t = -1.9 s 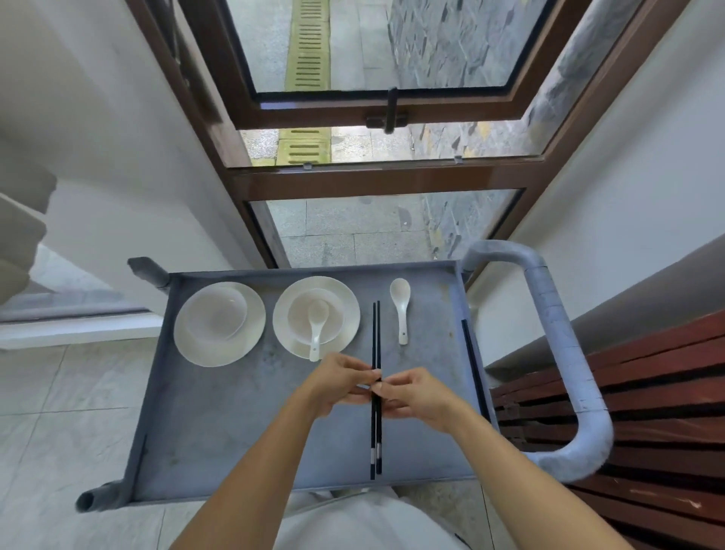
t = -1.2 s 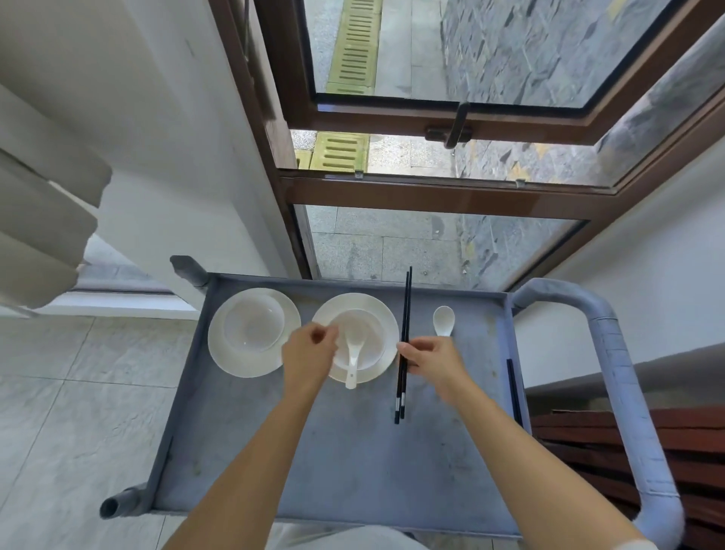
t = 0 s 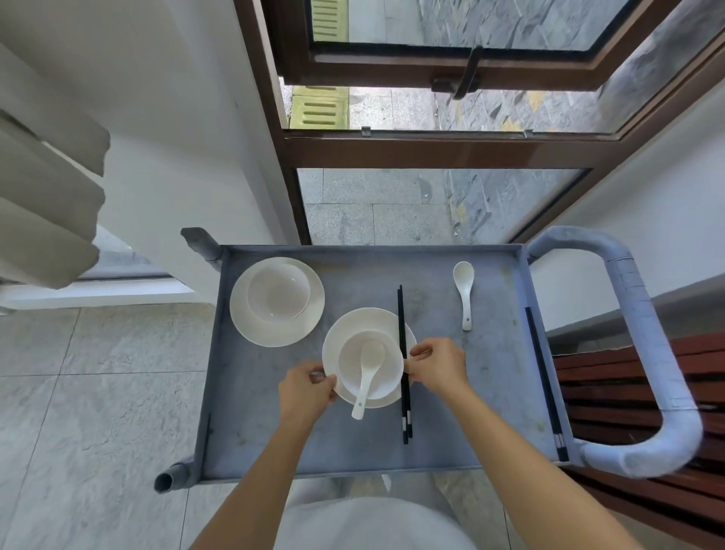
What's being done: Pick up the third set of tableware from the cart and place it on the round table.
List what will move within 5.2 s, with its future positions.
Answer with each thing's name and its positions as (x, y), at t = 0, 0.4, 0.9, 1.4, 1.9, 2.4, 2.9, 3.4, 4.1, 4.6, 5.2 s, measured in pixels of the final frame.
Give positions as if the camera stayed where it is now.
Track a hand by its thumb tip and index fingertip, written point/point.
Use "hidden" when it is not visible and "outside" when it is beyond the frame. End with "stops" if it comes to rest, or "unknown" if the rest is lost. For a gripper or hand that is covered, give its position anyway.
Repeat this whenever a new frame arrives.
white plate: (368, 357) (369, 357) (364, 354) (269, 418) outside outside hidden hidden hidden hidden hidden
white bowl: (370, 364) (368, 363) (364, 367) (269, 436) outside outside hidden hidden hidden hidden hidden
white soup spoon: (367, 374) (367, 374) (368, 381) (272, 463) outside outside hidden hidden hidden hidden hidden
pair of black chopsticks: (403, 363) (409, 355) (406, 338) (317, 375) outside outside outside hidden hidden hidden hidden
left hand: (329, 381)/(335, 375) (332, 383)/(337, 374) (320, 371)/(330, 378) (241, 482)/(226, 449) outside outside unknown
right hand: (400, 365)/(411, 356) (398, 357)/(413, 348) (400, 341)/(399, 323) (303, 378)/(297, 364) outside outside outside unknown

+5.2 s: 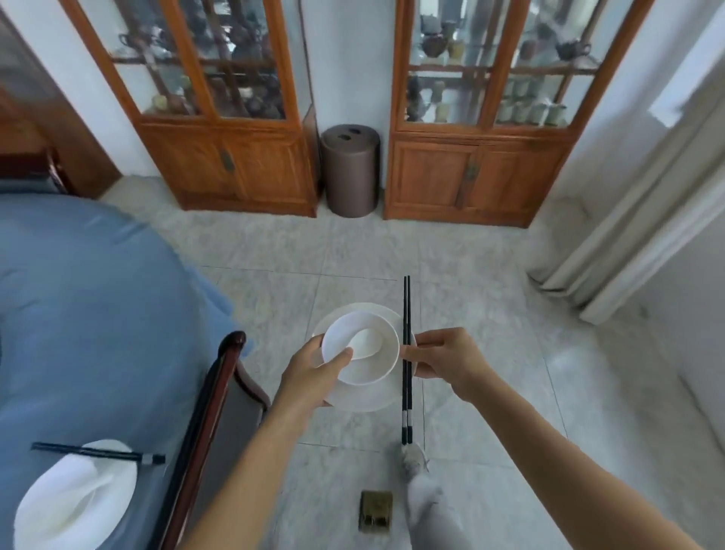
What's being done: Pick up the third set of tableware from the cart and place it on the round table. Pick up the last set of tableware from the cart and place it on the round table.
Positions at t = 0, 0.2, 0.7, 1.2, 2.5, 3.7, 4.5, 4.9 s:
white plate: (362, 357) (352, 271) (264, 175) (167, 123) outside outside stops
white bowl: (360, 347) (347, 263) (260, 170) (161, 117) outside outside outside outside
white soup spoon: (358, 347) (347, 260) (258, 163) (159, 107) outside outside outside outside
pair of black chopsticks: (407, 359) (387, 266) (288, 164) (186, 113) outside outside outside outside
left hand: (351, 345)/(345, 333) (337, 264)/(330, 259) (253, 178)/(246, 178) (157, 127)/(147, 130) outside outside outside outside
right hand: (398, 354)/(409, 359) (378, 265)/(392, 263) (283, 170)/(291, 161) (182, 120)/(186, 114) outside outside outside outside

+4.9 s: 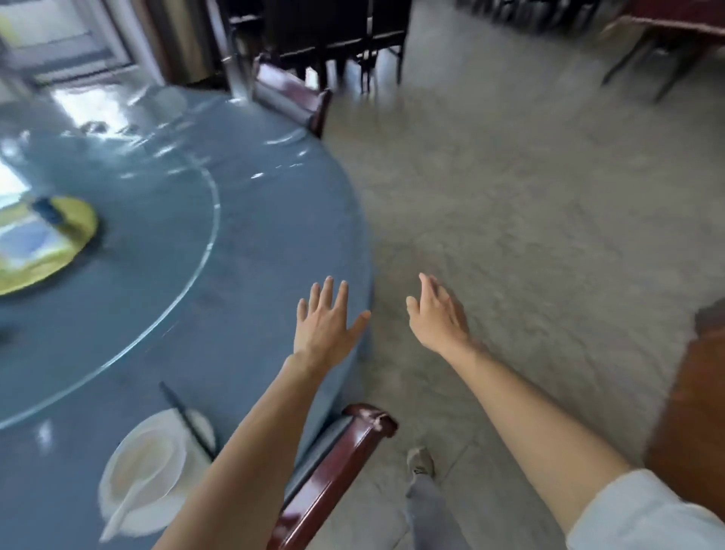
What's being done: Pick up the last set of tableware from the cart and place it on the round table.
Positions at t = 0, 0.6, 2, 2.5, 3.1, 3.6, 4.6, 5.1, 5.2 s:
left hand: (365, 310)/(341, 280) (473, 166)/(447, 137) (322, 1)/outside outside outside outside outside outside outside
right hand: (413, 297)/(424, 278) (516, 166)/(538, 140) outside outside outside outside outside outside outside

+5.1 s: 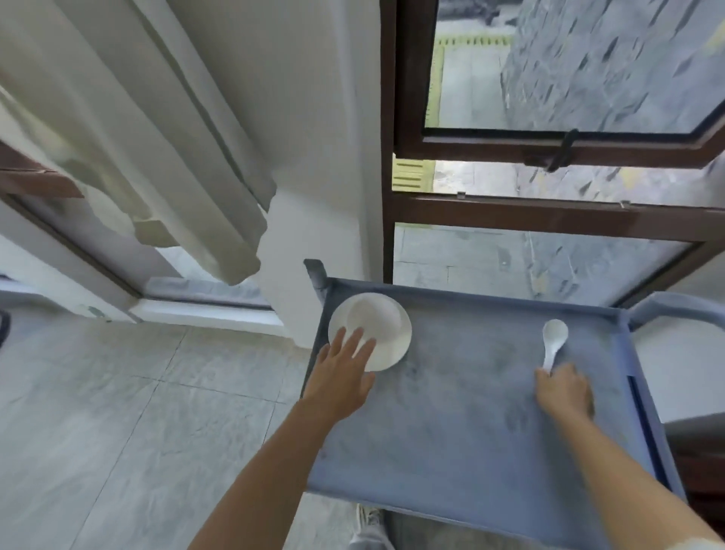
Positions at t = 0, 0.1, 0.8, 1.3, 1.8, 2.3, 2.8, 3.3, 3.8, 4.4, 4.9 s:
white plate: (369, 331) (369, 331) (369, 331) (369, 331) (369, 331) (369, 331) (369, 331) (370, 332) (382, 342) (403, 369) (404, 370)
white bowl: (372, 323) (372, 323) (372, 323) (372, 323) (372, 323) (372, 323) (372, 323) (369, 325) (379, 336) (403, 364) (403, 365)
white soup spoon: (552, 344) (542, 344) (370, 333) (368, 332) (368, 332) (368, 332) (368, 332) (370, 331) (382, 346) (404, 374) (405, 375)
pair of black chopsticks: (649, 433) (649, 433) (649, 433) (649, 433) (649, 433) (610, 460) (533, 402) (418, 339) (421, 347) (438, 383) (436, 384)
left hand: (372, 371)/(371, 336) (375, 361)/(379, 331) (353, 353)/(361, 345) (479, 361)/(482, 354) (631, 428)/(643, 458) (591, 426)/(603, 436) (507, 374)/(504, 375) (337, 339)/(337, 347) (340, 346)/(343, 351) (360, 363)/(369, 363) (365, 363)/(369, 352)
right hand: (540, 370)/(563, 383) (530, 373)/(539, 382) (372, 349)/(374, 366) (534, 387)/(542, 382) (630, 456)/(650, 446) (601, 447)/(615, 455) (531, 400)/(531, 400) (416, 329)/(421, 329) (417, 339)/(426, 338) (435, 371)/(445, 377) (430, 372)/(453, 365)

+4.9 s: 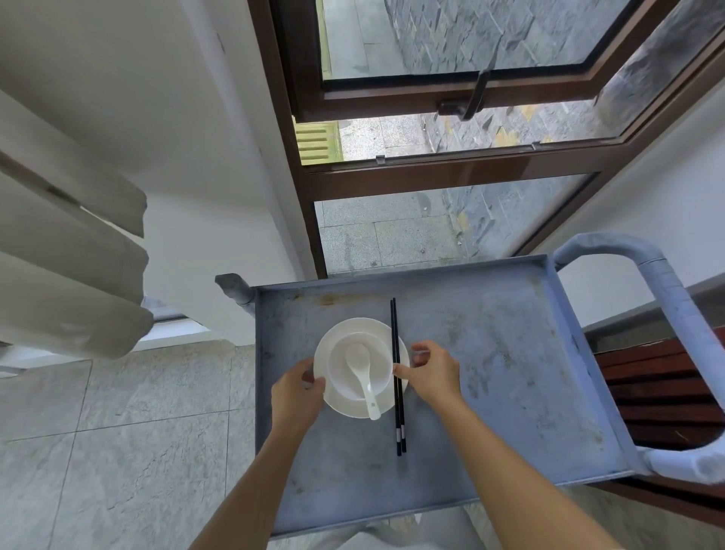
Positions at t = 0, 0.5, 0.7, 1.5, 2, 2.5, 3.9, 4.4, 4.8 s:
white plate: (361, 367) (368, 362) (395, 352) outside outside hidden hidden hidden hidden
white bowl: (359, 365) (367, 356) (394, 348) outside outside hidden hidden hidden hidden
white soup spoon: (364, 375) (368, 369) (395, 358) outside outside hidden hidden hidden hidden
pair of black chopsticks: (398, 376) (403, 369) (430, 362) outside outside hidden hidden hidden hidden
left hand: (320, 378)/(321, 363) (328, 370)/(325, 351) (352, 339)/(360, 336) outside outside unknown
right hand: (390, 367)/(410, 352) (398, 362)/(408, 353) (426, 356)/(435, 348) outside outside unknown

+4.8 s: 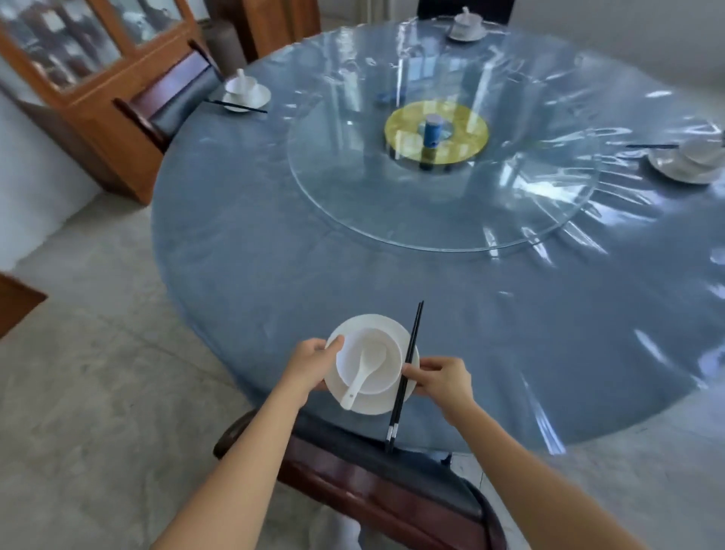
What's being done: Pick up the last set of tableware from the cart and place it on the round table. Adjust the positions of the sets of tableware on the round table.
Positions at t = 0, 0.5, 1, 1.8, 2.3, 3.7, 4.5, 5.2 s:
white plate: (372, 364) (373, 345) (373, 339) (372, 347) (364, 345) stops
white bowl: (369, 361) (373, 342) (374, 338) (373, 340) (364, 337) (359, 337) stops
white soup spoon: (365, 371) (368, 351) (367, 348) (366, 347) (357, 343) stops
pair of black chopsticks: (404, 375) (401, 363) (401, 358) (398, 366) (386, 367) stops
left hand: (341, 338)/(340, 355) (356, 320)/(349, 334) (355, 318)/(347, 320) (352, 334)/(354, 335) (345, 319)/(336, 332) (365, 366)/(378, 309) (359, 303)/(350, 253) (444, 283)/(427, 181)
right hand: (399, 369)/(407, 370) (398, 357)/(411, 359) (399, 355)/(410, 356) (397, 355)/(406, 354) (387, 353)/(398, 344) (392, 353)/(402, 373) (397, 301)/(427, 281) (483, 283)/(592, 223)

